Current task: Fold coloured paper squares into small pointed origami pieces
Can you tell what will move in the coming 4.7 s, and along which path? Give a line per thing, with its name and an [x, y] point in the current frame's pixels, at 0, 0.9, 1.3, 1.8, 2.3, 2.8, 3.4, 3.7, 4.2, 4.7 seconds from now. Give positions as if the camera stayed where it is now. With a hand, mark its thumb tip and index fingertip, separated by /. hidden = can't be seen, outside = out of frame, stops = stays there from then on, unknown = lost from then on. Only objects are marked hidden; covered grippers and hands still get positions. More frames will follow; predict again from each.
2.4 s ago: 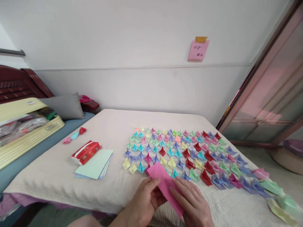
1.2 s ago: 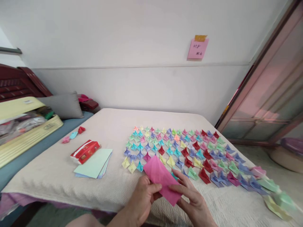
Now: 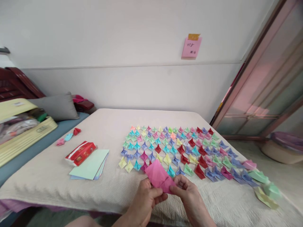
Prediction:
magenta origami paper: [159, 176] [164, 177] [167, 178] [169, 178] [167, 174] [167, 177] [169, 184] [168, 183] [158, 177] [153, 172]
left hand: [166, 189]/[168, 181] [161, 182]/[160, 184] [160, 180]/[160, 180] [161, 178]/[164, 182] [164, 183]/[167, 182] [162, 184]/[162, 184] [166, 189]/[162, 178] [168, 191]/[166, 198] [163, 186]/[165, 189] [158, 176]/[161, 172]
right hand: [170, 184]/[176, 187] [167, 185]/[169, 182] [168, 183]/[171, 191] [169, 188]/[169, 177] [175, 188]/[175, 187] [172, 181]/[179, 190] [171, 183]/[171, 177] [170, 185]/[170, 180] [166, 182]/[163, 174] [164, 174]/[162, 172]

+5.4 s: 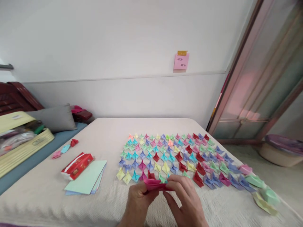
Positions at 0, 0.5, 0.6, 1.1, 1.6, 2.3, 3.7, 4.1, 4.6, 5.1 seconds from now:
magenta origami paper: [154, 185] [155, 187] [155, 187] [156, 186] [159, 190] [162, 194] [157, 192] [158, 189] [157, 188] [159, 191]
left hand: [159, 189]/[163, 186] [160, 191]/[163, 188] [160, 191]/[163, 189] [160, 190]/[163, 189] [164, 199]/[163, 207] [154, 181]/[158, 189] [157, 192]/[155, 188] [158, 196]/[155, 181] [162, 198]/[162, 198] [167, 202]/[165, 193]
right hand: [168, 189]/[165, 189] [169, 189]/[166, 191] [169, 189]/[167, 194] [168, 189]/[166, 195] [167, 196]/[166, 197] [164, 195]/[165, 200] [162, 190]/[169, 198] [163, 191]/[166, 179] [165, 190]/[166, 180] [166, 194]/[164, 179]

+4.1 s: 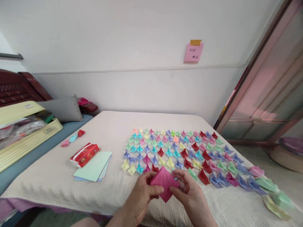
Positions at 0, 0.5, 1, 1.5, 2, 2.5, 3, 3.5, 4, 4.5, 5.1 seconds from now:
left hand: [164, 190]/[161, 175] [169, 192]/[168, 192] [174, 197]/[172, 188] [164, 191]/[162, 177] [167, 192]/[162, 176] [168, 192]/[158, 171] [166, 195]/[171, 182] [167, 192]/[169, 188] [163, 185]/[168, 185] [159, 187]/[166, 192] [162, 190]/[169, 191]
right hand: [170, 186]/[173, 174] [171, 184]/[172, 175] [173, 189]/[171, 174] [175, 190]/[175, 185] [176, 188]/[175, 185] [177, 188]/[173, 186] [176, 187]/[174, 190] [170, 185]/[173, 192] [173, 184]/[170, 183] [178, 189]/[174, 191] [179, 189]/[175, 195]

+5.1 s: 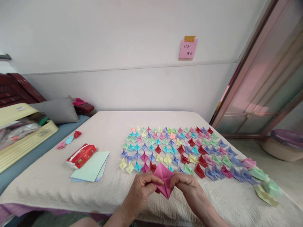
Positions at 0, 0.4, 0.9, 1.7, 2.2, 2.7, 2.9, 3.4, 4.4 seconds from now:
magenta origami paper: [163, 179] [162, 178] [161, 177] [162, 179] [163, 183] [165, 185] [165, 185] [165, 185] [160, 177]
left hand: [158, 186]/[165, 186] [166, 190]/[156, 184] [165, 186]/[153, 180] [165, 189]/[155, 172] [168, 192]/[157, 175] [165, 185]/[162, 185] [161, 180]/[158, 185] [161, 183]/[163, 183] [160, 178]/[156, 183]
right hand: [174, 184]/[171, 190] [173, 186]/[169, 194] [171, 186]/[170, 176] [167, 182]/[169, 187] [162, 186]/[162, 186] [162, 186]/[161, 186] [163, 185]/[162, 187] [163, 186]/[163, 191] [164, 178]/[169, 185]

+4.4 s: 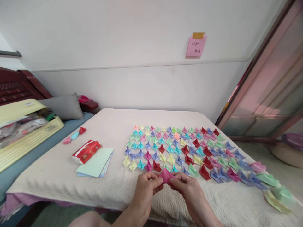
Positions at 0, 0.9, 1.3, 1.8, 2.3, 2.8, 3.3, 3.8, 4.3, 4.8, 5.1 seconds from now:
magenta origami paper: [165, 177] [165, 177] [170, 179] [168, 185] [169, 182] [164, 179] [167, 180] [168, 181] [169, 182] [171, 181] [172, 179]
left hand: [165, 177]/[161, 182] [164, 181]/[158, 171] [165, 183]/[159, 171] [168, 180]/[166, 185] [170, 189]/[168, 183] [165, 186]/[164, 179] [168, 187]/[167, 179] [171, 189]/[168, 183] [173, 195]/[172, 182] [168, 199]/[170, 176] [168, 191]/[168, 183]
right hand: [169, 177]/[174, 185] [169, 180]/[177, 182] [168, 182]/[172, 171] [165, 187]/[167, 174] [169, 186]/[170, 172] [173, 181]/[170, 171] [170, 187]/[169, 168] [170, 189]/[168, 171] [172, 186]/[172, 169] [174, 182]/[175, 168] [174, 182]/[174, 170]

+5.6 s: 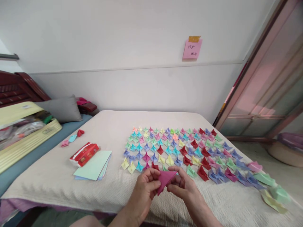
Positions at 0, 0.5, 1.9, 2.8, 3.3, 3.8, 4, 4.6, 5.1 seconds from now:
magenta origami paper: [166, 180] [167, 181] [169, 185] [161, 185] [166, 182] [166, 185] [165, 185] [163, 188] [167, 182]
left hand: [161, 184]/[160, 175] [163, 184]/[162, 176] [165, 185]/[169, 188] [154, 184]/[161, 177] [167, 188]/[168, 189] [164, 184]/[157, 185] [163, 183]/[157, 177] [163, 179]/[163, 184] [167, 188]/[162, 174]
right hand: [168, 185]/[170, 170] [170, 184]/[171, 171] [170, 187]/[167, 175] [169, 191]/[166, 198] [172, 189]/[173, 196] [167, 182]/[171, 190] [168, 181]/[175, 186] [167, 183]/[171, 190] [169, 182]/[172, 177]

